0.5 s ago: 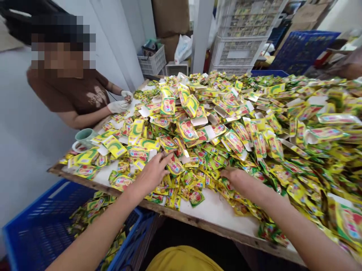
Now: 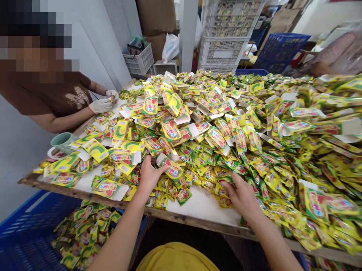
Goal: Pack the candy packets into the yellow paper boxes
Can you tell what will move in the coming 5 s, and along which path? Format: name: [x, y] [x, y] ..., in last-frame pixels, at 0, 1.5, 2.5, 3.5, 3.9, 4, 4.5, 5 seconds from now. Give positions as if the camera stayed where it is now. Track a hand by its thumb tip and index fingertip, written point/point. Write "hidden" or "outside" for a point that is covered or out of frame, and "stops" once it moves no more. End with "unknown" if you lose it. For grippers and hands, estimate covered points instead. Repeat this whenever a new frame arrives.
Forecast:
yellow paper candy box: [171, 167] [202, 200] [199, 205] [203, 206] [202, 206] [202, 206] [158, 213] hidden
green and yellow candy packet: [227, 181] [202, 199] hidden hidden hidden hidden hidden hidden
left hand: [168, 165]/[157, 157] [211, 210]/[209, 200] [197, 194]/[199, 187] [198, 206]/[204, 204] [198, 209]/[204, 204] [197, 211]/[204, 205] [153, 204]/[157, 198] [172, 185]/[175, 180]
right hand: [222, 181]/[223, 182] [209, 198]/[204, 201] [203, 196]/[202, 193] [206, 206]/[205, 206] [207, 207]/[204, 205] [206, 210]/[202, 205] [190, 194]/[180, 187] [190, 184]/[194, 180]

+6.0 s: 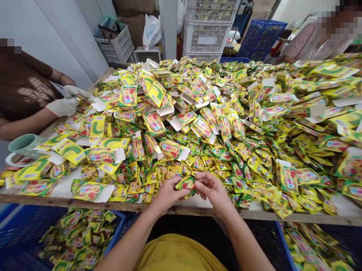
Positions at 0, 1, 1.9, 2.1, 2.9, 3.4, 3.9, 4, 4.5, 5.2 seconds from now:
yellow paper candy box: [173, 149] [196, 185] [183, 188] [184, 191] [179, 193] [179, 195] [181, 196] [180, 195] [92, 255] hidden
green and yellow candy packet: [186, 184] [203, 175] hidden hidden hidden hidden hidden hidden hidden hidden
left hand: [192, 190]/[189, 187] [200, 190]/[198, 175] [190, 195]/[188, 187] [187, 195]/[188, 186] [180, 184]/[181, 182] [177, 189]/[181, 183] [176, 200]/[184, 190] [177, 200]/[185, 192] [105, 235]/[107, 229] [161, 157]/[159, 137]
right hand: [193, 184]/[195, 178] [210, 176]/[209, 170] [191, 188]/[187, 193] [193, 186]/[190, 185] [183, 185]/[181, 183] [184, 189]/[182, 189] [189, 198]/[183, 197] [188, 195]/[183, 196] [201, 150]/[197, 147] [174, 185]/[168, 187]

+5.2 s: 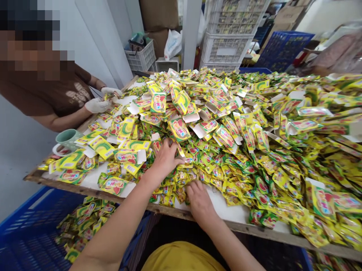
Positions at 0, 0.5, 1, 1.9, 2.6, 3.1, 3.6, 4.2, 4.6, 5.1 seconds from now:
yellow paper candy box: [176, 151] [208, 182] [213, 201] [206, 200] [202, 199] [202, 201] [104, 247] hidden hidden hidden
yellow paper candy box: [157, 145] [157, 145] [157, 145] [157, 145] [157, 145] [157, 145] [157, 145] [157, 147] [192, 171] [209, 191]
green and yellow candy packet: hidden [235, 177] [219, 193] hidden hidden hidden hidden hidden hidden hidden
green and yellow candy packet: hidden [202, 202] hidden hidden hidden hidden [196, 201] [189, 181] [231, 185] [217, 189]
left hand: [181, 161]/[181, 142] [205, 181]/[201, 177] [210, 197]/[208, 198] [207, 204]/[209, 195] [201, 189]/[202, 184] [205, 199]/[206, 194] [117, 231]/[119, 224] [161, 156]/[158, 147] [196, 175]/[190, 161] [215, 197]/[213, 184]
right hand: [192, 191]/[186, 192] [243, 175]/[239, 172] [224, 191]/[216, 191] [214, 196]/[212, 195] [207, 191]/[205, 187] [214, 197]/[208, 192] [198, 204]/[198, 199] [195, 183]/[190, 179] [222, 186]/[225, 181] [221, 194]/[215, 190]

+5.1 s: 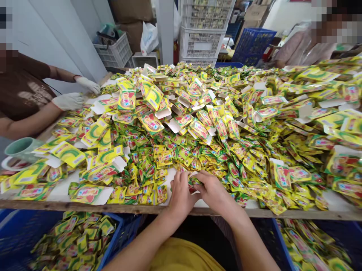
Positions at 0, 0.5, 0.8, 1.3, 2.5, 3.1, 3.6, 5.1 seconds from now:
yellow paper candy box: [188, 183] [178, 190] [175, 191] [176, 191] hidden hidden hidden hidden
yellow paper candy box: [105, 171] [105, 171] [105, 171] [105, 171] [105, 171] [105, 171] [105, 171] [82, 173]
green and yellow candy packet: hidden hidden hidden hidden hidden [186, 176] [190, 190] [184, 189]
left hand: [194, 188]/[192, 176] [181, 188]/[183, 183] [177, 190]/[179, 180] [177, 183]/[179, 181] unknown
right hand: [198, 185]/[192, 182] [186, 182]/[184, 180] [178, 186]/[177, 183] [180, 183]/[181, 183] [190, 170]/[190, 160] [185, 175]/[192, 171] [191, 185]/[194, 182] [183, 193]/[181, 192]

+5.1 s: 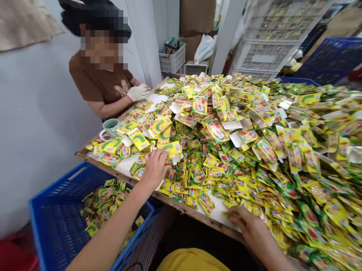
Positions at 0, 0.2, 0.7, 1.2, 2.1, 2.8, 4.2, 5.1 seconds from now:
yellow paper candy box: [156, 160] [175, 153] [240, 205] [236, 211] [240, 217] [237, 211] [236, 213] [233, 217]
green and yellow candy packet: [232, 209] [239, 199] [251, 209] hidden hidden hidden hidden hidden
left hand: [167, 161]/[168, 154] [182, 160]/[178, 155] [245, 212]/[240, 207] [249, 222]/[245, 216] [242, 218]/[241, 206] [241, 205]/[238, 198] [240, 206]/[243, 206] [233, 218]/[240, 214]
right hand: [232, 212]/[229, 210] [239, 200]/[239, 197] [253, 209]/[246, 206] [247, 211]/[237, 203] [255, 214]/[251, 213] [244, 208]/[238, 204] [244, 206]/[240, 207] [249, 222]/[242, 217]

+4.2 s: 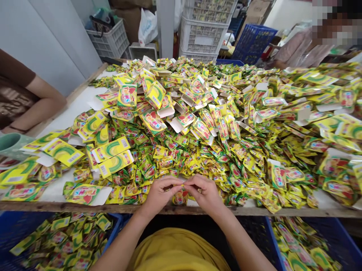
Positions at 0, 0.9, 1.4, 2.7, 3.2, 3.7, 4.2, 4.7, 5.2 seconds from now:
yellow paper candy box: [182, 193] [182, 197] [183, 193] [185, 197] [186, 200] hidden hidden hidden hidden
yellow paper candy box: [111, 149] [111, 149] [111, 149] [111, 149] [111, 149] [111, 149] [111, 149] [111, 149] [112, 141]
green and yellow candy packet: hidden hidden hidden hidden hidden [173, 177] [197, 191] [191, 194] [193, 192]
left hand: [183, 187]/[185, 185] [180, 199]/[185, 193] [183, 196]/[185, 186] [183, 194]/[187, 189] [185, 201]/[190, 198] [100, 231]/[102, 219] [104, 177]/[106, 174] [111, 162]/[108, 148] [111, 153]/[114, 133]
right hand: [185, 186]/[184, 187] [189, 198]/[183, 196] [191, 191]/[187, 193] [193, 197]/[189, 195] [194, 201]/[189, 199] [173, 179]/[172, 174] [193, 189]/[198, 186] [190, 194]/[195, 192] [191, 192]/[190, 187]

